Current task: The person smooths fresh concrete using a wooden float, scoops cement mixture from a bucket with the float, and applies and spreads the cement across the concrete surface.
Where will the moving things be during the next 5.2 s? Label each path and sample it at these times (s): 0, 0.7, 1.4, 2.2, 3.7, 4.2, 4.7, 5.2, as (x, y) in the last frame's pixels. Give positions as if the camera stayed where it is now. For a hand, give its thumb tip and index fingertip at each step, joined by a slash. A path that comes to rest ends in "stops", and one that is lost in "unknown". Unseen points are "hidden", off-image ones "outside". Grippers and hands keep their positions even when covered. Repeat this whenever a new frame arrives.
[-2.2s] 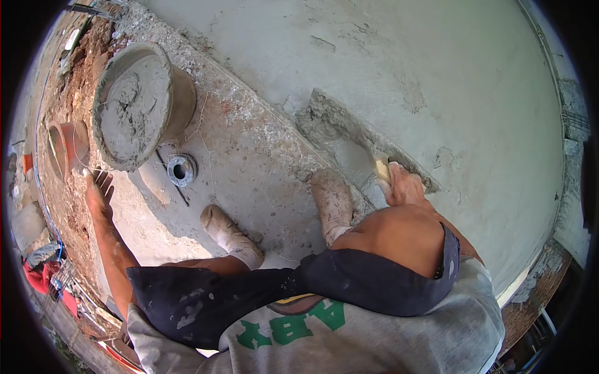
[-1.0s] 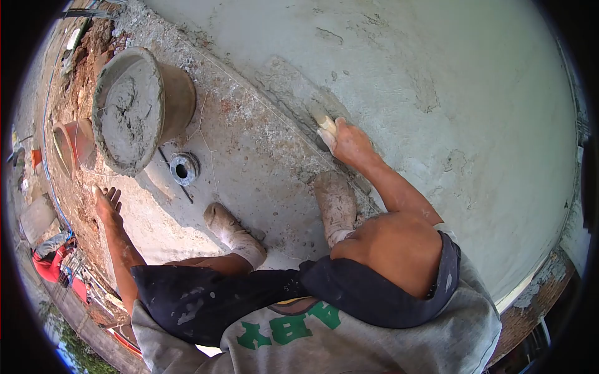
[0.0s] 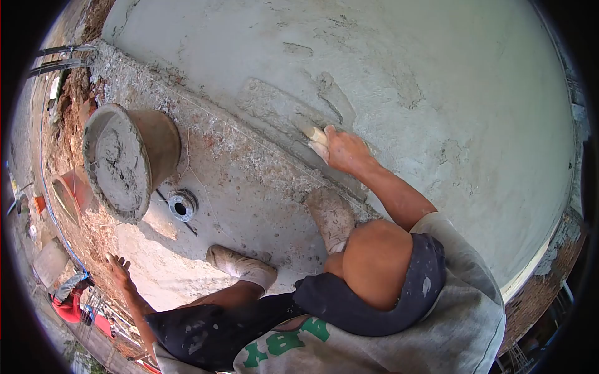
cement-coated float with wooden handle: (299, 126) (413, 83) (398, 107) (427, 102) (317, 139) (424, 106) (387, 161) (435, 143)
left hand: (109, 255)/(115, 256) (128, 243)/(134, 244) (137, 236)/(145, 237) (146, 207)/(156, 211) (152, 223)/(161, 223) (154, 216)/(164, 218) (160, 211)/(165, 211) (175, 213)/(176, 215)
right hand: (318, 147)/(333, 137) (424, 85)/(432, 93) (407, 113)/(404, 120) (439, 111)/(447, 115) (329, 156)/(345, 149) (432, 110)/(442, 118) (401, 187)/(413, 185) (442, 165)/(450, 171)

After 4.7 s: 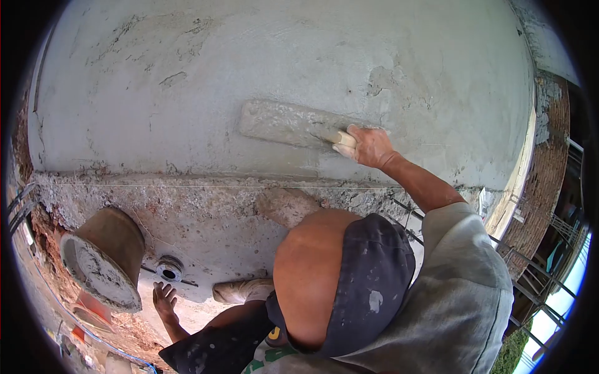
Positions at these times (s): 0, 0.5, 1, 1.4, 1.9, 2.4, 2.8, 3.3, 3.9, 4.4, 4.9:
cement-coated float with wooden handle: (311, 129) (356, 80) (399, 83) (281, 53) (179, 149) (217, 99) (364, 48) (195, 85) (195, 58) (149, 33) (148, 87)
left hand: (155, 285)/(161, 282) (166, 281)/(170, 280) (172, 292)/(173, 290) (176, 292)/(179, 290) (177, 295)/(181, 292) (170, 288)/(173, 282) (173, 296)/(177, 292) (165, 295)/(169, 291) (163, 290)/(167, 287) (173, 294)/(178, 292) (163, 294)/(168, 291)
right hand: (339, 147)/(353, 136) (376, 98)/(389, 99) (409, 83)/(404, 96) (290, 56)/(294, 63) (191, 155)/(202, 145) (229, 112)/(248, 99) (367, 57)/(380, 59) (212, 106)/(230, 89) (226, 93)/(227, 73) (174, 61)/(176, 42) (155, 86)/(161, 67)

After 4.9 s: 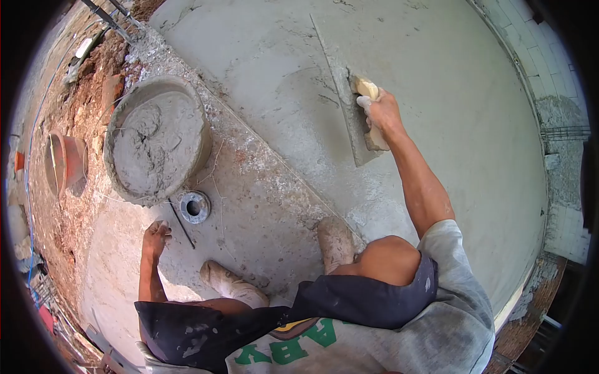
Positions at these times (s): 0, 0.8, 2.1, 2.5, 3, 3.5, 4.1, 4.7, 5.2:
cement-coated float with wooden handle: (354, 95) (324, 109) (82, 63) (114, 81) (147, 90) (139, 87) (167, 137) (180, 154) (322, 126)
left hand: (164, 222)/(169, 226) (153, 243)/(157, 245) (105, 246)/(108, 243) (106, 247)/(106, 244) (92, 227)/(93, 221) (106, 197)/(113, 199) (107, 200)/(111, 204) (114, 198)/(117, 202) (119, 194)/(126, 201)
right hand: (362, 101)/(367, 95) (334, 121)/(332, 112) (118, 111)/(106, 81) (150, 126)/(146, 99) (174, 117)/(176, 93) (149, 81)/(154, 62) (179, 129)/(185, 113) (203, 162)/(209, 146) (352, 158)/(354, 150)

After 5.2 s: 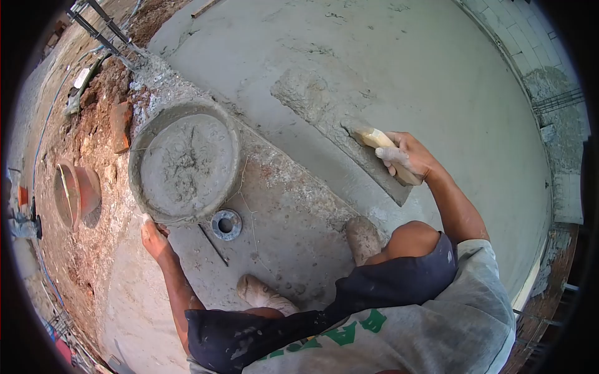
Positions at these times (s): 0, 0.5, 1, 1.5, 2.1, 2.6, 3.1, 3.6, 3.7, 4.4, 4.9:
cement-coated float with wooden handle: (348, 133) (400, 114) (365, 104) (398, 115) (320, 132) (356, 97) (375, 110) (346, 137) (362, 129) (401, 108) (287, 85)
left hand: (147, 219)/(156, 225) (147, 218)/(162, 230) (144, 223)/(153, 226) (162, 222)/(148, 217) (152, 222)/(151, 221) (151, 221)/(151, 221) (160, 220)/(151, 220) (158, 222)/(151, 219) (157, 224)/(149, 222) (147, 218)/(164, 222) (148, 216)/(159, 218)
right hand: (379, 157)/(377, 150) (406, 141)/(411, 133) (376, 117)/(385, 117) (404, 115)/(409, 121) (335, 141)/(342, 139) (367, 100)/(375, 102) (382, 112)/(383, 117) (357, 153)/(367, 151) (375, 145)/(384, 146) (409, 112)/(407, 115) (294, 83)/(297, 86)

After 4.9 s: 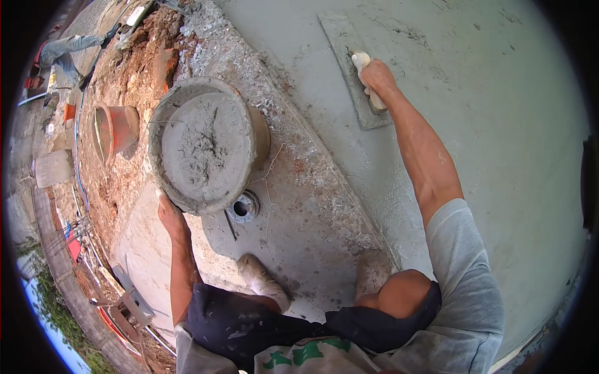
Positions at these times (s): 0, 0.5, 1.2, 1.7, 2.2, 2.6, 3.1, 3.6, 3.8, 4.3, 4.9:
cement-coated float with wooden handle: (355, 67) (318, 71) (481, 125) (250, 107) (210, 185) (223, 181) (249, 165) (437, 96) (458, 97) (405, 58) (436, 56)
left hand: (160, 192)/(174, 189) (162, 193)/(175, 189) (162, 194)/(178, 198) (121, 186)/(130, 207) (88, 177)/(99, 168) (101, 155)/(115, 146) (104, 157)/(115, 152) (77, 194)/(86, 184) (63, 185)/(72, 173) (95, 164)/(95, 163) (93, 185)/(92, 184)
right hand: (365, 68)/(369, 72) (331, 85)/(338, 78) (488, 131)/(489, 134) (348, 170)/(362, 131) (208, 198)/(226, 188) (227, 196)/(243, 183) (288, 234)/(302, 206) (436, 141)/(449, 125) (448, 133)/(463, 127) (421, 80)/(434, 81) (443, 52)/(455, 67)

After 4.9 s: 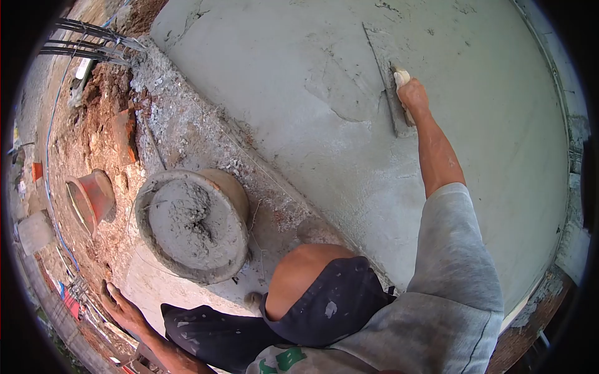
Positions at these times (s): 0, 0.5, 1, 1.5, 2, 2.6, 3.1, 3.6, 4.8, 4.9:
cement-coated float with wooden handle: (391, 79) (324, 106) (347, 85) (425, 115) (310, 88) (268, 135) (399, 107) (419, 163) (383, 81) (382, 75)
left hand: (107, 285)/(102, 280) (110, 297)/(110, 289) (113, 275)/(113, 268) (113, 280)/(116, 275) (115, 286)/(119, 278) (115, 276)/(117, 268) (116, 264)/(118, 255) (118, 263)/(121, 255) (122, 266)/(128, 258) (122, 263)/(128, 256)
right hand: (398, 76)/(411, 86) (336, 112)/(340, 114) (359, 92)/(374, 94) (437, 123)/(433, 129) (320, 86)/(323, 91) (286, 154)/(296, 146) (404, 111)/(413, 120) (426, 165)/(420, 174) (383, 76)/(386, 89) (381, 73)/(383, 86)

